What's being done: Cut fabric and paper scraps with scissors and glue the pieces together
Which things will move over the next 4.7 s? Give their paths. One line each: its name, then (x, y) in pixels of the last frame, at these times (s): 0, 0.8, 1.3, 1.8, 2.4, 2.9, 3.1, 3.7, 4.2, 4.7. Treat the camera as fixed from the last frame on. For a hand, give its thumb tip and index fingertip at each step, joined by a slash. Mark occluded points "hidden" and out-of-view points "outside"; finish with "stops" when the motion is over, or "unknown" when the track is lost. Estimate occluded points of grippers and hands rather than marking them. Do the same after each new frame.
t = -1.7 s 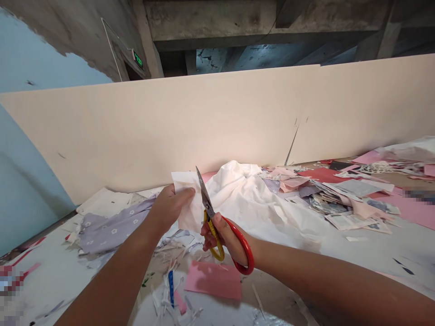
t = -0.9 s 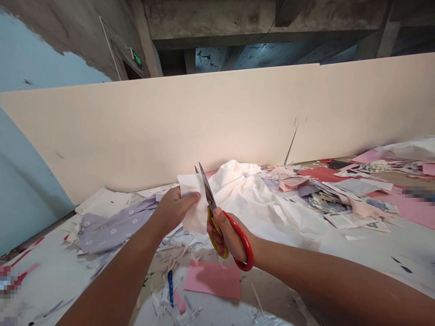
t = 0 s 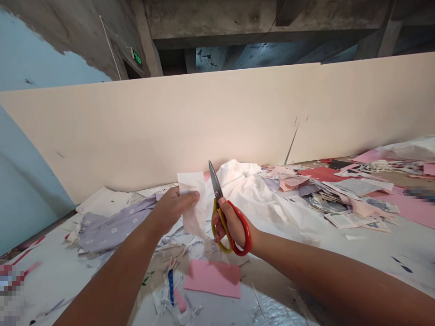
small white fabric piece: (193, 203) (199, 275) (226, 281) (218, 278) (213, 275) (213, 276) (212, 276) (218, 278) (213, 280) (213, 278)
left hand: (200, 193)/(200, 201) (195, 265)/(211, 272) (220, 268)/(233, 268) (196, 265)/(204, 257) (190, 259)/(195, 263) (190, 261)/(192, 268) (188, 258)/(191, 267) (202, 283)/(212, 292) (189, 266)/(198, 267) (192, 259)/(197, 266)

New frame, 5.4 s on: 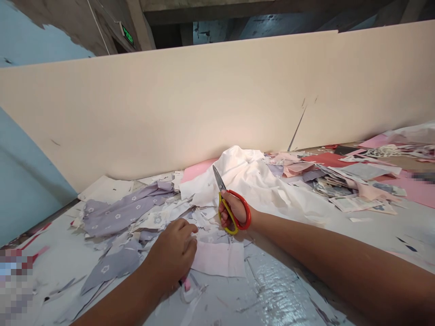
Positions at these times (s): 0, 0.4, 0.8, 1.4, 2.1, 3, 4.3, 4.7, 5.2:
red and yellow scissors: (225, 197) (225, 196) (226, 197) (228, 195) hidden (229, 177) (221, 200) (213, 214) (213, 214)
small white fabric piece: (217, 258) (224, 259) (228, 260) (239, 262) (217, 219) (212, 220) (171, 182) (160, 176) (163, 176)
left hand: (193, 240)/(200, 238) (210, 254)/(219, 260) (218, 248)/(226, 251) (236, 248)/(239, 249) (212, 198)/(203, 206) (215, 206)/(206, 204) (183, 180)/(181, 187) (174, 178)/(174, 182) (176, 178)/(175, 186)

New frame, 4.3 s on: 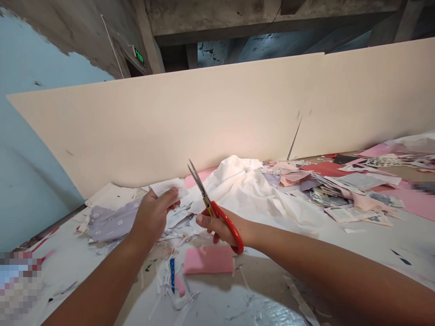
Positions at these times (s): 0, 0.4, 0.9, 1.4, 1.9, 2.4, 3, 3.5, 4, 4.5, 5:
red and yellow scissors: (211, 207) (204, 221) (204, 221) (203, 221) (203, 221) (202, 222) (202, 224) (201, 226) (204, 223) stops
small white fabric piece: (168, 190) (159, 185) (161, 185) (162, 186) (163, 185) (162, 186) (160, 184) (159, 181) (164, 182) (168, 185) (171, 185)
left hand: (179, 189)/(177, 195) (171, 187)/(171, 191) (173, 187)/(171, 194) (173, 188)/(170, 197) (174, 187)/(173, 194) (179, 190)/(174, 192) (179, 190)/(169, 187) (178, 189)/(168, 187) (180, 192)/(170, 187) (185, 195)/(175, 188) (187, 199)/(179, 192)
right hand: (195, 217)/(205, 226) (199, 214)/(199, 238) (195, 216)/(201, 238) (195, 216)/(203, 239) (194, 215)/(204, 239) (194, 217)/(203, 241) (194, 219)/(206, 243) (197, 222)/(204, 249) (202, 217)/(197, 243) (202, 214)/(199, 240) (199, 216)/(202, 239)

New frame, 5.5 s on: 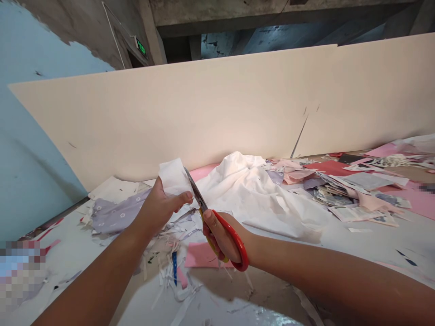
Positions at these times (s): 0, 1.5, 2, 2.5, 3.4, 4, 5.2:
red and yellow scissors: (209, 216) (210, 215) (231, 187) (225, 192) (229, 208) (231, 218) (238, 216)
small white fabric piece: (175, 178) (182, 179) (202, 217) (200, 227) (208, 254) (210, 254) (216, 253)
left hand: (190, 194)/(181, 185) (198, 200)/(187, 179) (198, 245)/(211, 210) (178, 242)/(181, 243) (186, 254)/(183, 253) (187, 244)/(181, 240) (200, 247)/(204, 252)
right hand: (201, 212)/(209, 235) (206, 202)/(202, 229) (212, 196)/(217, 196) (231, 217)/(225, 213) unknown

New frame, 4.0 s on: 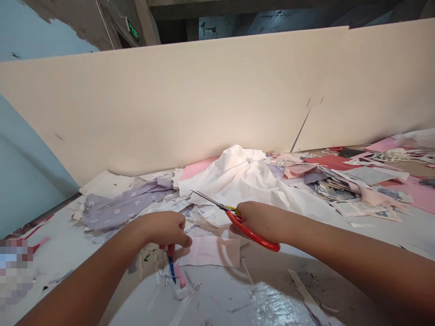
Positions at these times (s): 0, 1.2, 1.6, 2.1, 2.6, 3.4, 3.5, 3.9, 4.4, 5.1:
red and yellow scissors: (232, 215) (239, 212) (242, 207) (241, 207) (238, 196) (232, 219) (232, 220) (232, 222) stops
small white fabric piece: (209, 252) (216, 251) (228, 254) (225, 251) (205, 226) (186, 211) stops
left hand: (185, 242)/(179, 237) (200, 245)/(203, 251) (226, 248)/(233, 242) (224, 243)/(229, 238) (210, 205)/(204, 210) (193, 184)/(189, 192) (194, 184)/(189, 193) (196, 184)/(190, 194) stops
right hand: (235, 230)/(249, 233) (231, 223)/(248, 225) (235, 218)/(248, 220) (234, 215)/(246, 221) (233, 193)/(233, 210) (225, 218)/(236, 238) (224, 220)/(237, 239) (219, 227)/(238, 241) stops

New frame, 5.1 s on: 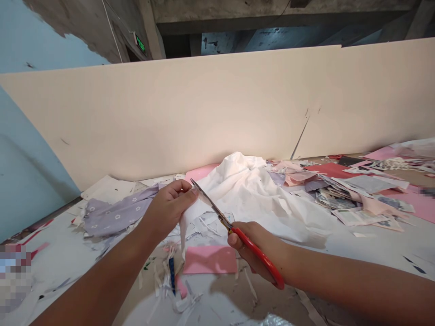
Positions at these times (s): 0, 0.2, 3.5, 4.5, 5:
small white fabric piece: (187, 220) (187, 220) (197, 232) stops
left hand: (199, 188)/(193, 199) (198, 189)/(193, 198) (211, 201)/(204, 210) (208, 197)/(202, 207) (209, 198)/(203, 208)
right hand: (221, 237)/(239, 249) (221, 236)/(239, 249) (232, 220)/(235, 243) (240, 240)/(232, 253) (237, 238)/(240, 255)

